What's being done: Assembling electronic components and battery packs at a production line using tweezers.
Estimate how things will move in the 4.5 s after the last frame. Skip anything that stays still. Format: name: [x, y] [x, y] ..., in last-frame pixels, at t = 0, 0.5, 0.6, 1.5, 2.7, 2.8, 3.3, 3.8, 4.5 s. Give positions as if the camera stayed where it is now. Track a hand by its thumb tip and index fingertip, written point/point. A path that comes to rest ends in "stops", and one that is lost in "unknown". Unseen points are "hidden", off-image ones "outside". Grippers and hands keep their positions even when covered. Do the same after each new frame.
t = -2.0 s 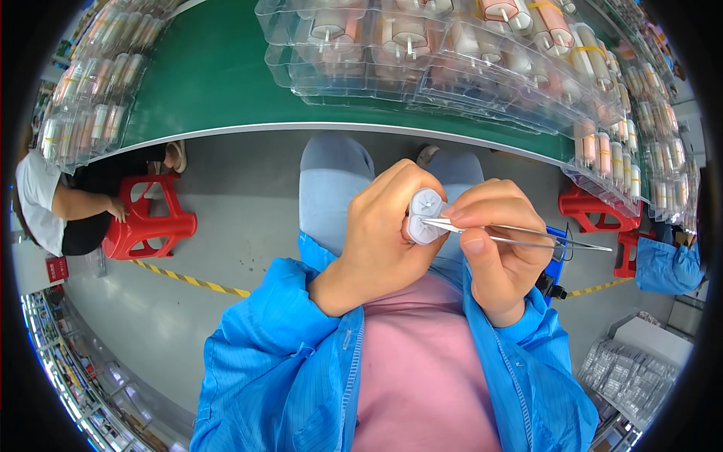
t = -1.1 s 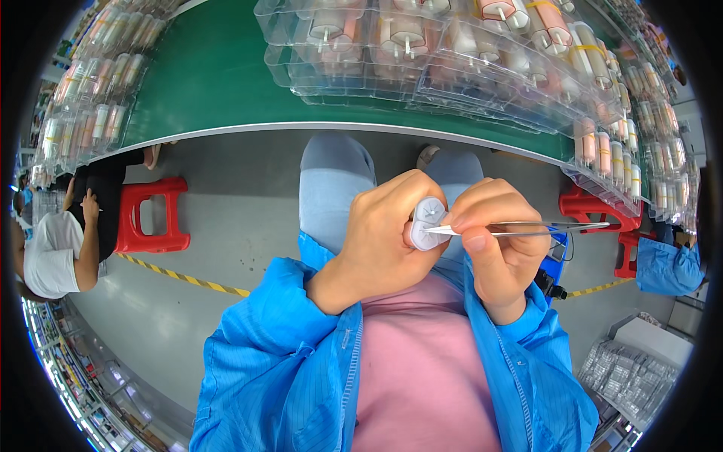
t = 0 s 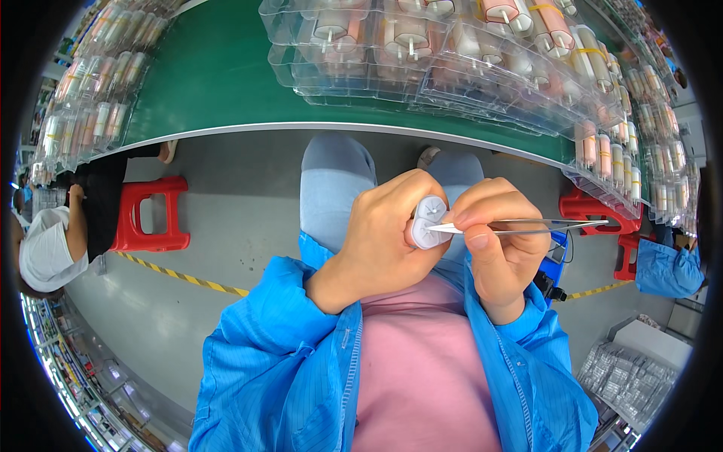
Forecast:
metal tweezers with white tips: [515, 226] [516, 226] [516, 226] [518, 234] [521, 258] [517, 235] [524, 226] stops
left hand: [446, 231]/[438, 213] [447, 232]/[439, 214] [447, 233]/[438, 214] [447, 233]/[439, 215] [431, 219]/[430, 204] [440, 224]/[434, 210] [447, 228]/[436, 213] [443, 227]/[437, 211] [444, 222]/[434, 212]
right hand: [459, 236]/[461, 216] [460, 233]/[463, 216] [460, 233]/[463, 219] [458, 241]/[465, 224] [437, 242]/[447, 230] [458, 238]/[467, 220] [465, 230]/[471, 205] [453, 229]/[463, 209] [457, 225]/[466, 204]

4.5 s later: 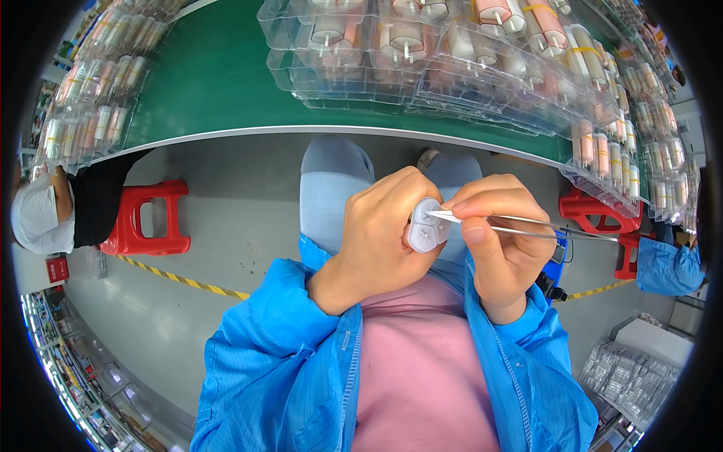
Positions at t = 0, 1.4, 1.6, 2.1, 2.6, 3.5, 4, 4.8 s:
metal tweezers with white tips: [520, 226] [521, 226] [522, 228] [531, 230] [551, 227] [557, 226] [549, 247] [537, 231]
rubber-banded bundle of three cylindrical components: [427, 226] hidden [428, 225] [431, 232] [414, 236] [431, 205] [441, 227] [446, 215]
right hand: [454, 225]/[463, 204] [457, 223]/[465, 209] [450, 225]/[462, 210] [449, 226]/[456, 219] [523, 233]/[506, 206] [544, 229]/[529, 195] [515, 253]/[510, 224] [482, 233]/[486, 212]

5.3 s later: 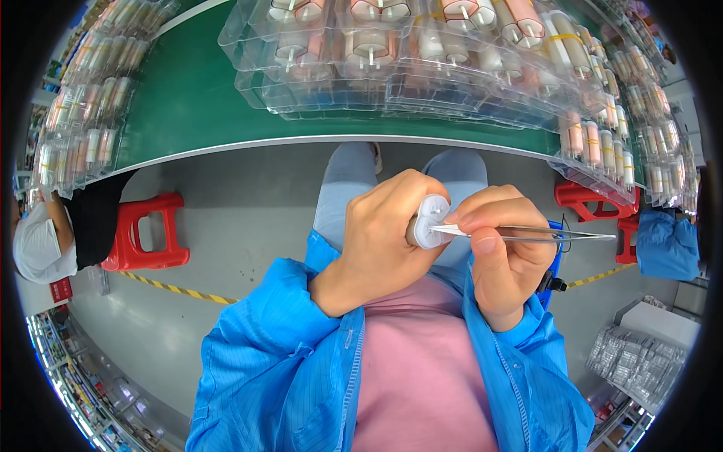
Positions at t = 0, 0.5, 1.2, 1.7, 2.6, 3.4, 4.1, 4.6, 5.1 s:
metal tweezers with white tips: [520, 234] [523, 250] [543, 223] [532, 235] [527, 234] [540, 225] [489, 201] [471, 215] [498, 218]
rubber-banded bundle of three cylindrical components: [429, 221] [430, 225] [436, 227] [437, 232] [443, 240] [423, 237] [409, 165] outside outside
left hand: [453, 225]/[443, 205] [453, 225]/[437, 207] [445, 209]/[436, 201] [454, 209]/[437, 203] [451, 210]/[441, 202] [447, 218]/[437, 206] [440, 235]/[446, 173] outside outside
right hand: [465, 237]/[466, 220] [450, 245]/[458, 232] [506, 232]/[498, 214] [481, 238]/[478, 216] [473, 234]/[477, 223] [519, 249]/[492, 232] [441, 216]/[436, 215] [441, 226]/[437, 226] [472, 220]/[466, 222]

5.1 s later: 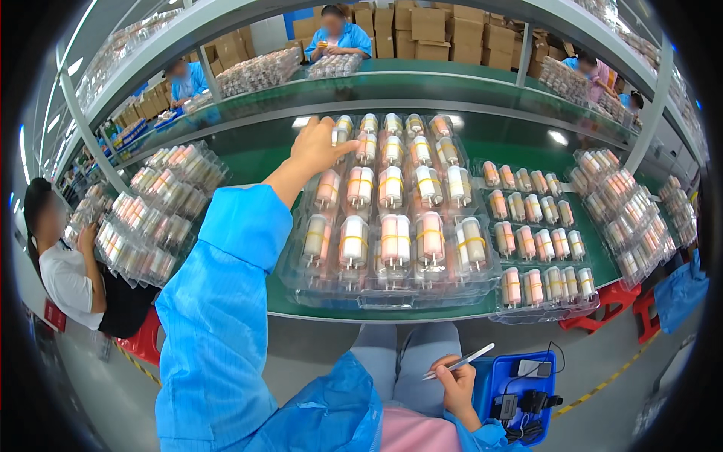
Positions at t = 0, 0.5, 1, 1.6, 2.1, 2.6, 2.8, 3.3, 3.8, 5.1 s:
metal tweezers with white tips: [459, 363] [452, 363] [445, 363] [446, 360] [455, 359] [452, 365] [446, 363] [473, 348] [443, 378] [440, 376]
rubber-banded bundle of three cylindrical components: [334, 140] [302, 167] [302, 167] hidden hidden hidden hidden hidden hidden hidden
rubber-banded bundle of three cylindrical components: [368, 123] [368, 123] [368, 123] [368, 123] [364, 121] [370, 195] [373, 243] [380, 365] [393, 376] hidden
left hand: [352, 145]/[331, 124] outside/[527, 321] outside/[520, 409] [365, 148]/[365, 130] [388, 151]/[374, 132] [376, 121]/[366, 99] [332, 121]/[332, 101] [407, 377]/[398, 361] [409, 380]/[402, 370] unknown
right hand: [437, 367]/[433, 369] [418, 368]/[415, 368] [421, 372]/[418, 373] [426, 367]/[422, 368] [436, 364]/[431, 365] [434, 369]/[429, 370] [434, 366]/[429, 366] [460, 349]/[453, 340] [413, 385]/[413, 374] [408, 380]/[409, 371]

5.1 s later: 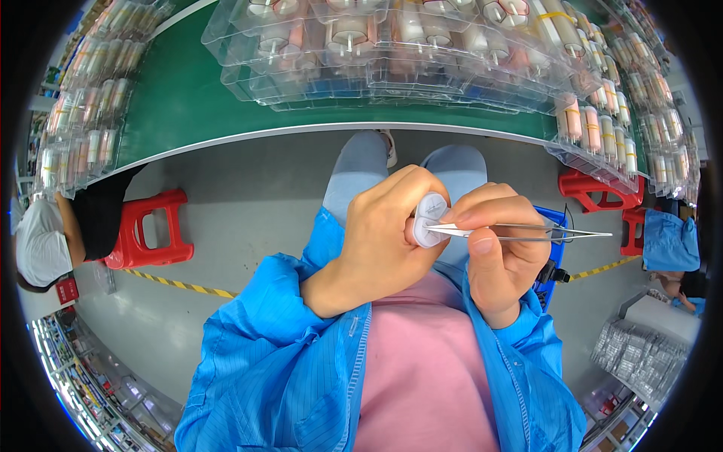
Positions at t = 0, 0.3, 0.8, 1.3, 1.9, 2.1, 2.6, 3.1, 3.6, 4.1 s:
metal tweezers with white tips: [517, 233] [517, 228] [518, 235] [529, 241] [538, 226] [532, 228] [531, 232] [531, 234] stops
rubber-banded bundle of three cylindrical components: hidden [427, 220] [428, 221] [433, 222] [436, 231] [435, 234] [436, 238] stops
right hand: [463, 236]/[463, 218] [461, 232]/[462, 218] [452, 234]/[458, 220] [446, 238]/[457, 226] [486, 232]/[484, 210] [476, 234]/[479, 212] [469, 235]/[474, 217] unknown

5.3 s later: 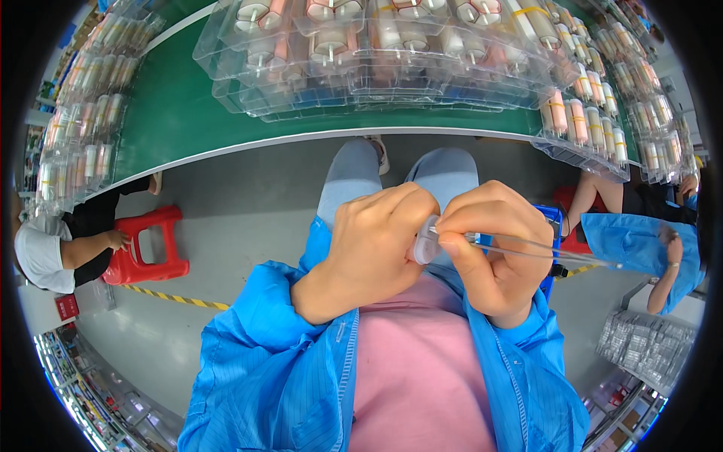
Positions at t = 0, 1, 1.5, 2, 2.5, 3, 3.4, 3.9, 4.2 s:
metal tweezers with white tips: [525, 247] [527, 217] [513, 230] [514, 227] [512, 225] [512, 236] [522, 234] [524, 226] [519, 225]
rubber-banded bundle of three cylindrical components: [425, 241] [426, 210] [420, 218] [421, 218] [419, 220] [420, 222] [424, 226] [417, 230] [421, 234]
left hand: [430, 233]/[429, 220] [452, 234]/[437, 184] [449, 227]/[441, 201] [451, 223]/[443, 197] [445, 227]/[443, 197] [443, 222]/[439, 193] [433, 219]/[437, 191] [446, 235]/[445, 208] [447, 238]/[452, 201]
right hand: [439, 238]/[448, 226] [483, 225]/[478, 198] [455, 236]/[459, 215] [453, 232]/[457, 214] [457, 230]/[458, 216] [442, 237]/[451, 221] [440, 239]/[447, 227] [471, 236]/[470, 211] [459, 231]/[463, 207]

